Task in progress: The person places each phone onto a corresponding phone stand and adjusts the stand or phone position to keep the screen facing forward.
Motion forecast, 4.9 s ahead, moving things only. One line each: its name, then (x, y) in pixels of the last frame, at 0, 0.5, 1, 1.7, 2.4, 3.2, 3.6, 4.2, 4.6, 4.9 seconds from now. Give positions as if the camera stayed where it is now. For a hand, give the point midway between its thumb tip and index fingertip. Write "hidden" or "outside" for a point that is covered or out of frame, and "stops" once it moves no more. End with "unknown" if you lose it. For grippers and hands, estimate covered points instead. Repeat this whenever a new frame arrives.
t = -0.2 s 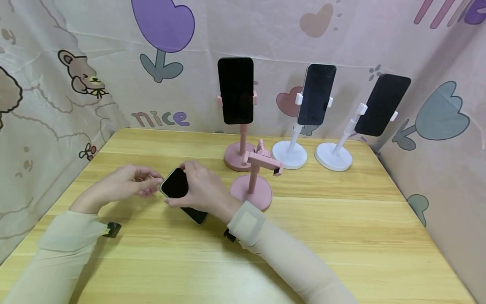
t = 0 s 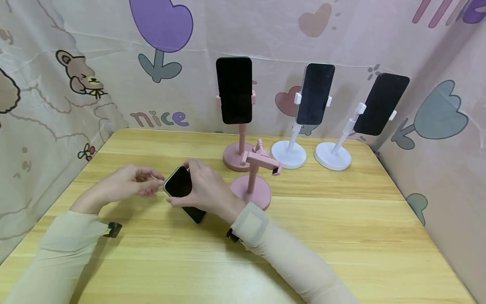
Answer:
green-edged smartphone: (185, 194) (186, 191) (184, 190) (195, 184) (222, 173) (246, 156) (256, 148) (268, 143) (279, 143) (282, 142)
left hand: (155, 183) (161, 182) (166, 181) (174, 181) (190, 176) (223, 163) (232, 161) (240, 161) stops
right hand: (169, 186) (170, 183) (171, 186) (182, 175) (212, 160) (238, 139) (250, 130) (262, 119) (274, 120) (278, 120)

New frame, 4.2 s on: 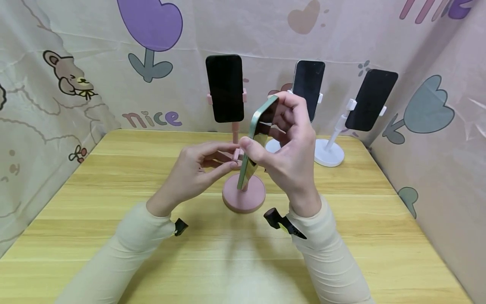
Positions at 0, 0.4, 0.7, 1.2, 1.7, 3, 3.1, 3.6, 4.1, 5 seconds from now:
green-edged smartphone: (257, 140) (268, 140) (271, 139) (281, 137) (286, 140) (285, 152) (285, 152) (284, 151) (285, 149) (280, 152)
right hand: (251, 116) (263, 117) (267, 117) (277, 117) (291, 125) (287, 144) (287, 144) (285, 143) (285, 141) (277, 144)

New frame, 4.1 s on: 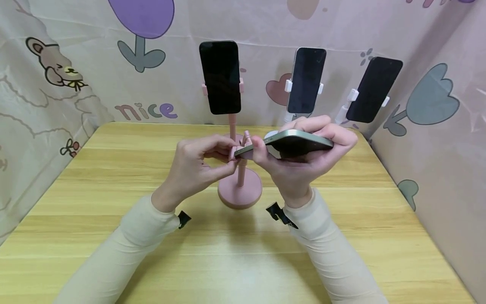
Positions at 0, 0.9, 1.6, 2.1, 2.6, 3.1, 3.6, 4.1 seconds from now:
green-edged smartphone: (284, 144) (279, 148) (275, 150) (274, 150) (274, 148) (267, 147) (265, 148) (262, 149)
right hand: (284, 136) (276, 139) (269, 146) (268, 147) (271, 142) (259, 144) (257, 146) (255, 146)

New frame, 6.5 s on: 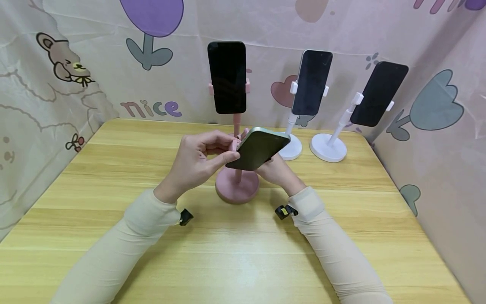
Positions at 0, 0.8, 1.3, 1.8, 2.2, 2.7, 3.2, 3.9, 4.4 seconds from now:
green-edged smartphone: (257, 149) (251, 141) (245, 135) (245, 137) (245, 137) (243, 137) (236, 138) (204, 133) (179, 118)
pink phone stand: (238, 173) (237, 178) (236, 178) (237, 178) (236, 178) (236, 178) (229, 179) (207, 175) (189, 161)
left hand: (232, 153) (226, 143) (222, 138) (216, 134) (223, 144) (221, 153) (218, 152) (185, 147) (160, 139)
right hand: (239, 156) (241, 150) (239, 153) (240, 155) (240, 156) (238, 158) (237, 162) (247, 164) (257, 165)

